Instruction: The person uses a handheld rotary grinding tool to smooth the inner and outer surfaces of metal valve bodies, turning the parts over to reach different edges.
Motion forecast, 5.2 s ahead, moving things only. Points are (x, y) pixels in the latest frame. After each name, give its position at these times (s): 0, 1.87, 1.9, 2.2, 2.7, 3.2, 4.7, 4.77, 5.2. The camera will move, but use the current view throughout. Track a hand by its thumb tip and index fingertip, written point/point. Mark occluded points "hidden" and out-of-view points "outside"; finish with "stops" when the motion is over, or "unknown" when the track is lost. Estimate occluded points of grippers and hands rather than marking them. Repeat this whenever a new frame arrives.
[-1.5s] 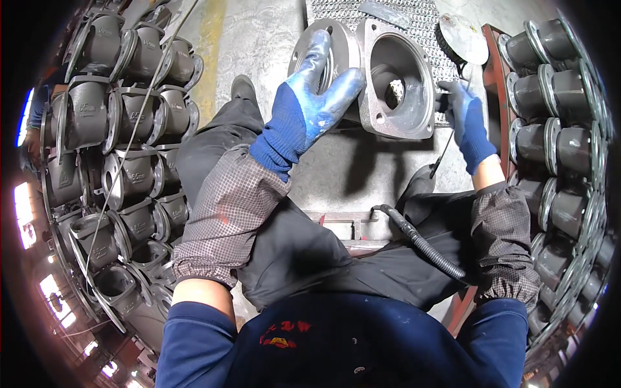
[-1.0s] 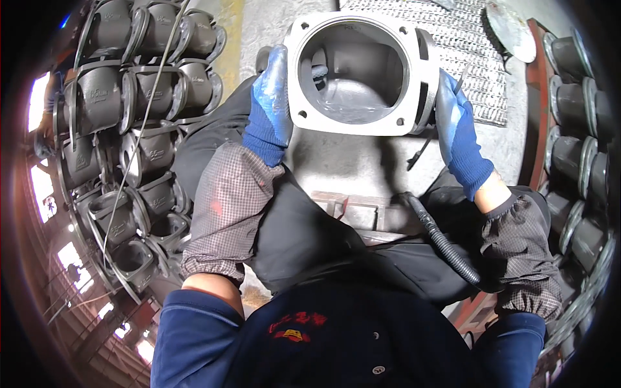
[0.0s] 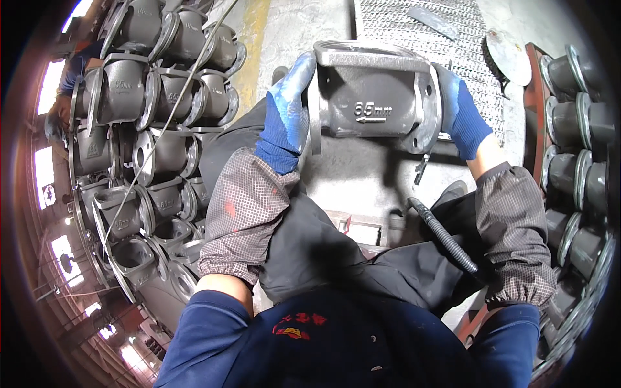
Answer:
grey flanged metal valve body: (372, 99) (404, 109) (403, 110) (405, 104) (406, 78) (414, 78) (407, 75) stops
rotary grinder with ribbed hose: (412, 203) (412, 203) (412, 203) (412, 203) (412, 203) (412, 203) (371, 180) (365, 174) (394, 156)
thin metal hand file: hidden hidden hidden hidden hidden hidden (429, 150) (428, 147) (417, 129)
left hand: (300, 61)/(319, 55) (346, 44)/(375, 53) (347, 46)/(375, 55) (356, 40)/(376, 47) (368, 59)/(362, 47) (380, 86)/(342, 49) (374, 123)/(394, 140) (360, 116)/(386, 129) (362, 85)/(410, 108)
right hand: (420, 94)/(423, 71) (462, 113)/(467, 81) (461, 115)/(466, 82) (457, 100)/(462, 74) (469, 60)/(455, 62) (473, 75)/(467, 68) (390, 177)/(383, 167) (377, 175)/(378, 164) (385, 147)/(369, 163)

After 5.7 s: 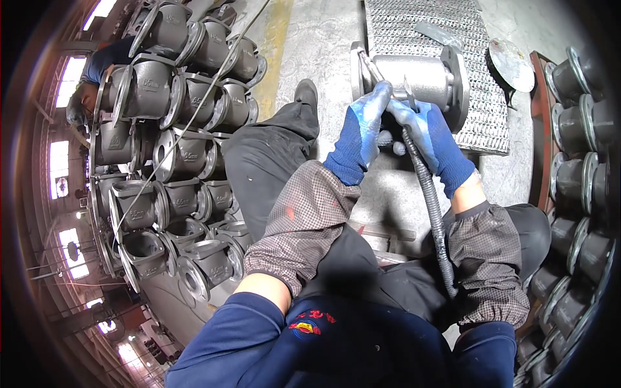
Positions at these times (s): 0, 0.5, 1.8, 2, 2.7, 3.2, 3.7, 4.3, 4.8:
rotary grinder with ribbed hose: (387, 95) (387, 94) (463, 154) (452, 143) (442, 131) (442, 130) (443, 130) (448, 139) (392, 133)
thin metal hand file: (409, 94) (406, 95) (489, 168) (472, 163) (424, 153) (421, 154) (423, 156) (438, 175) (401, 140)
left hand: (385, 87)/(402, 102) (389, 96)/(396, 100) (334, 69)/(341, 72) (338, 68)/(337, 64) (342, 66)/(341, 62) (346, 66)/(344, 62) (346, 66)/(345, 63) (325, 56)/(334, 57) (357, 54)/(373, 63)
right hand: (394, 123)/(382, 112) (392, 104)/(386, 118) (468, 171)/(456, 170) (448, 160)/(446, 150) (431, 155)/(451, 135) (430, 154)/(452, 133) (431, 156)/(452, 134) (441, 169)/(457, 146) (388, 150)/(390, 135)

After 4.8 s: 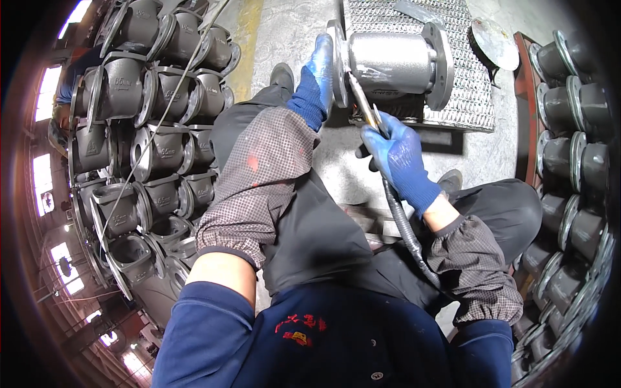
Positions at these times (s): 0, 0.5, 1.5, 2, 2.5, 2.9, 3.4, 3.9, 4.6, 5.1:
grey flanged metal valve body: (390, 64) (397, 67) (368, 64) (365, 59) (397, 72) (421, 75) (405, 71) (395, 60) (404, 43) (416, 65)
rotary grinder with ribbed hose: (368, 112) (464, 80) (443, 67) (441, 60) (497, 62) (505, 86) (465, 60) (454, 46) (474, 67) (474, 78)
thin metal hand file: (378, 118) (410, 94) (466, 52) (469, 52) (525, 66) (521, 94) (487, 59) (483, 57) (492, 78) (490, 84)
left hand: (327, 32)/(344, 42) (333, 39)/(349, 42) (329, 5)/(333, 1) outside (392, 11)/(367, 0) (437, 132)/(465, 94) (351, 25)/(359, 27) (340, 8)/(350, 27) (443, 52)/(432, 42) (366, 26)/(378, 35)
right hand: (365, 130)/(366, 114) (464, 71)/(460, 71) (445, 66)/(435, 61) (444, 64)/(439, 58) (503, 65)/(484, 55) (505, 89)/(492, 78) (467, 65)/(456, 66) (454, 53)/(447, 60) (472, 74)/(465, 75) (471, 83)/(463, 85)

